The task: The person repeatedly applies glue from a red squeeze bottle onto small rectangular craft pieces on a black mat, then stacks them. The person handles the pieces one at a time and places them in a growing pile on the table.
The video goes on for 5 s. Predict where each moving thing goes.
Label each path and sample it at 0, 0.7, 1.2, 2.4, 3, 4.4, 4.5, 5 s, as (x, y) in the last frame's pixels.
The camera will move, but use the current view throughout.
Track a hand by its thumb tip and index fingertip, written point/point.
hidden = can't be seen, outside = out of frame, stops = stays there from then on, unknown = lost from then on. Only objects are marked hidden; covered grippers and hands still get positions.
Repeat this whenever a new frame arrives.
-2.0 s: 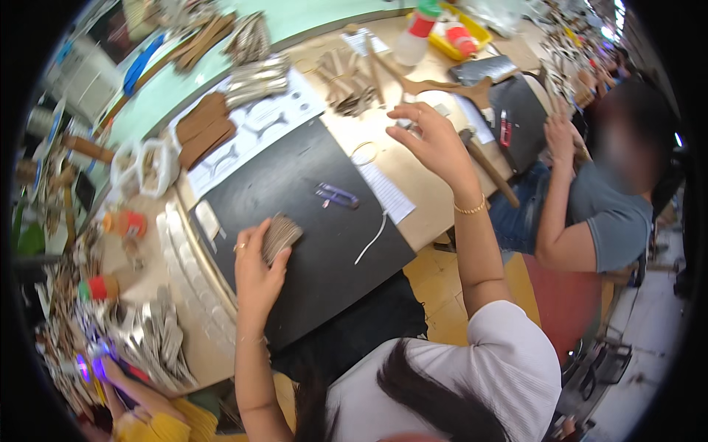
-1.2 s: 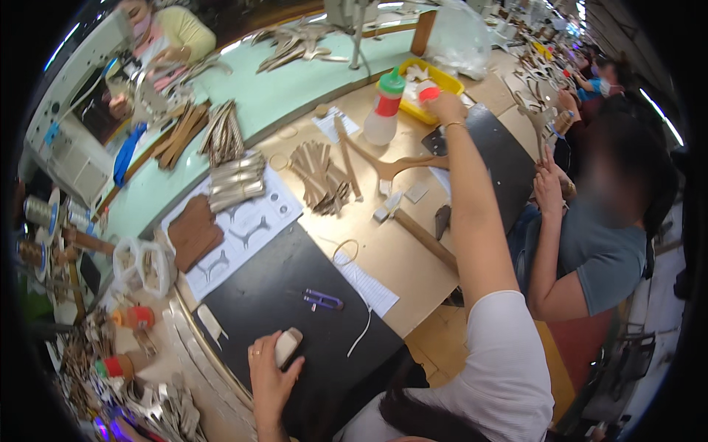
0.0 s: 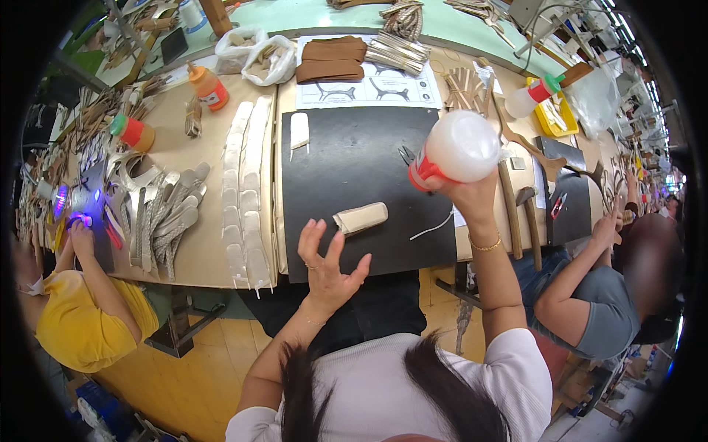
red-capped glue squeeze bottle: (454, 154) (447, 137) (458, 141) (412, 164) (414, 162) (402, 158) (390, 159) (434, 156)
left hand: (364, 256)/(341, 232) (365, 258)/(366, 240) (362, 254)/(367, 234) (377, 250)/(371, 220) (376, 254)/(375, 223) unknown
right hand: (425, 178)/(452, 133) (486, 126)/(437, 113) (497, 126)/(450, 110) (396, 178)/(410, 152) (413, 169)/(426, 142) (407, 162)/(414, 138) (392, 169)/(402, 141) (454, 163)/(450, 126)

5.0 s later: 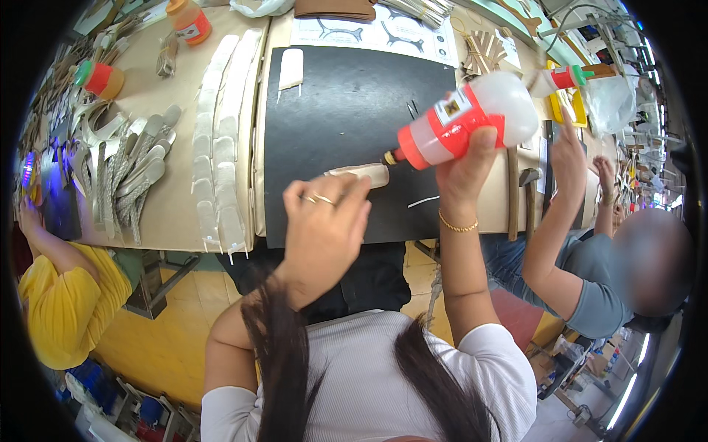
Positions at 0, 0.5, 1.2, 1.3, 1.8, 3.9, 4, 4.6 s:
red-capped glue squeeze bottle: (465, 122) (457, 197) (411, 200) (441, 188) (495, 180) (461, 137) (462, 139) (440, 130)
beige craft piece: (357, 177) (357, 177) (357, 177) (357, 177) (360, 175) (363, 82) stops
left hand: (363, 209)/(365, 180) (348, 177)/(347, 160) (350, 174)/(350, 154) (351, 174)/(351, 157) (349, 180)/(351, 170) (354, 227)/(373, 200) (354, 225)/(374, 199) (353, 198)/(366, 179)
right hand: (483, 133)/(475, 89) (438, 231)/(459, 156) (400, 241)/(412, 159) (457, 221)/(436, 150) (523, 205)/(501, 151) (443, 153)/(459, 107) (449, 155)/(465, 109) (403, 152)/(435, 110)

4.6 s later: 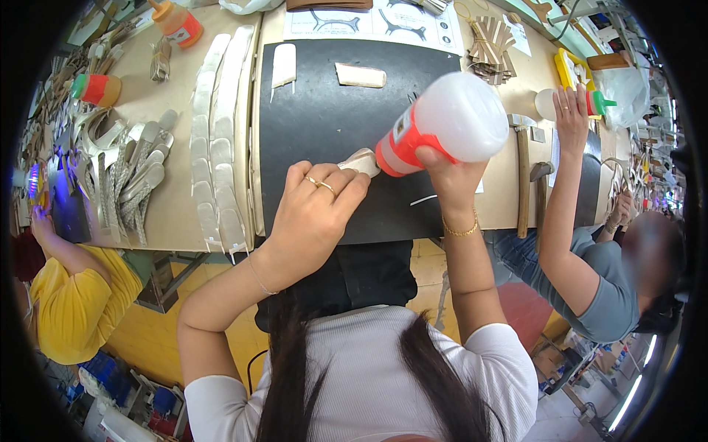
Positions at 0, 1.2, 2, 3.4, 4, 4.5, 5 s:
red-capped glue squeeze bottle: (441, 126) (422, 191) (499, 160) (373, 99) (413, 88) (465, 138) (450, 161)
beige craft piece: (355, 167) (355, 167) (351, 126) (354, 98) stops
left hand: (351, 198)/(363, 178) (343, 173)/(340, 143) (343, 123)/(337, 116) (365, 233)/(367, 208) (366, 233)/(372, 203) (345, 200)/(356, 177) (336, 178)/(331, 150)
right hand: (400, 151)/(436, 104) (392, 233)/(414, 147) (533, 186)/(511, 129) (344, 119)/(352, 87) (380, 105)/(395, 72) (469, 161)/(481, 106) (437, 186)/(465, 129)

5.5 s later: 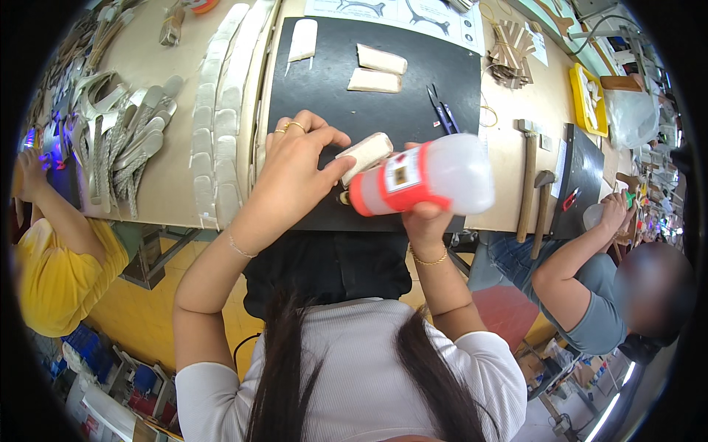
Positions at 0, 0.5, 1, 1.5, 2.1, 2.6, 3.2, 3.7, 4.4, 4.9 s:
red-capped glue squeeze bottle: (420, 179) (494, 164) (507, 167) (460, 93) (399, 86) (443, 76) (480, 125) (463, 157) (473, 166) (501, 161)
beige craft piece: (364, 156) (363, 153) (383, 40) stops
left hand: (345, 160)/(337, 142) (347, 162)/(341, 150) (380, 27)/(375, 22) (369, 221)/(379, 185) (374, 224)/(382, 193) (374, 218)/(383, 188) (357, 190)/(380, 164) (339, 157)/(339, 134) (347, 166)/(347, 146) (345, 167)/(343, 153)
right hand: (426, 209)/(437, 137) (526, 190)/(499, 131) (540, 193)/(511, 135) (454, 101)/(451, 74) (367, 101)/(375, 70) (420, 83)/(424, 55) (478, 149)/(487, 94) (446, 187)/(476, 122) (501, 199)/(464, 127) (534, 191)/(503, 127)

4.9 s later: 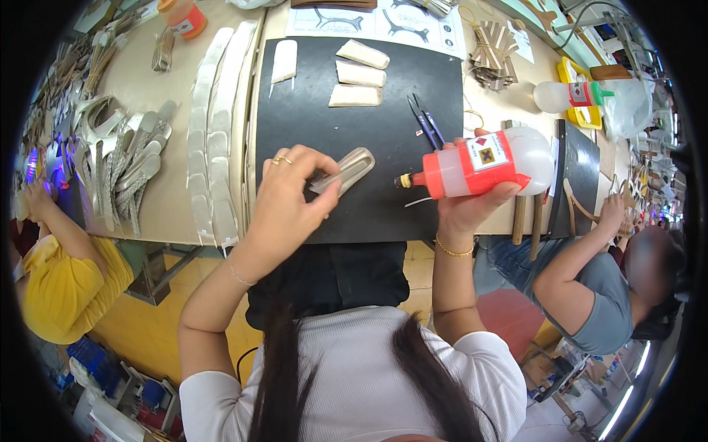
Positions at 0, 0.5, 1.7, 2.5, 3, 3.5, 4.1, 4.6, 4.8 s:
red-capped glue squeeze bottle: (485, 165) (503, 163) (454, 115) (372, 116) (433, 111) (453, 163) (402, 188) (476, 164) (482, 163)
beige craft piece: (343, 169) (329, 131) (362, 56) stops
left hand: (330, 182)/(328, 168) (321, 133)/(319, 121) (361, 229)/(366, 200) (357, 233)/(365, 203) (362, 228)/(368, 198) (333, 171)/(337, 136) (334, 173)/(332, 143) (333, 185)/(331, 168) (333, 187)/(330, 175)
right hand: (518, 192)/(487, 129) (538, 188)/(509, 131) (465, 129)/(460, 89) (349, 137)/(364, 97) (407, 129)/(431, 92) (450, 185)/(477, 132) (400, 218)/(417, 148) (506, 188)/(483, 135) (515, 182)/(485, 132)

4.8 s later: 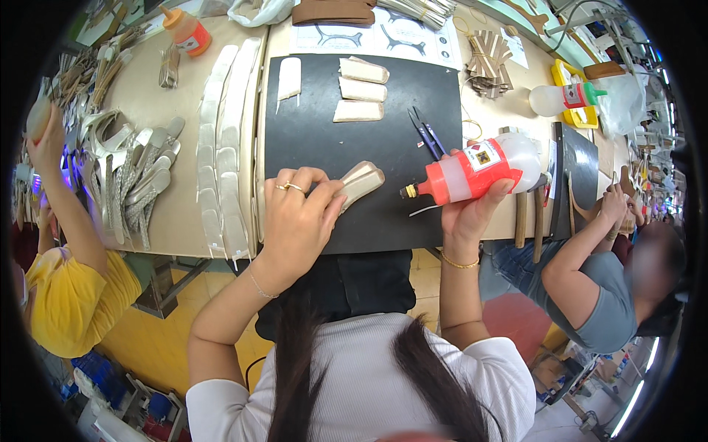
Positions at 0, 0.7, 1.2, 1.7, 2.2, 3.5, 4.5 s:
red-capped glue squeeze bottle: (481, 170) (483, 167) (475, 146) (414, 109) (356, 125) (440, 166) (478, 176)
beige craft piece: (352, 178) (359, 98) stops
left hand: (340, 200)/(337, 188) (349, 101)/(349, 91) (348, 183)/(358, 163) (359, 243)/(368, 217) (358, 246)/(368, 218) (337, 192)/(333, 168) (335, 192)/(333, 174)
right hand: (513, 187)/(483, 140) (520, 175)/(485, 143) (496, 154)/(477, 117) (397, 114)/(400, 93) (337, 146)/(346, 113) (424, 187)/(448, 142) (500, 201)/(479, 146)

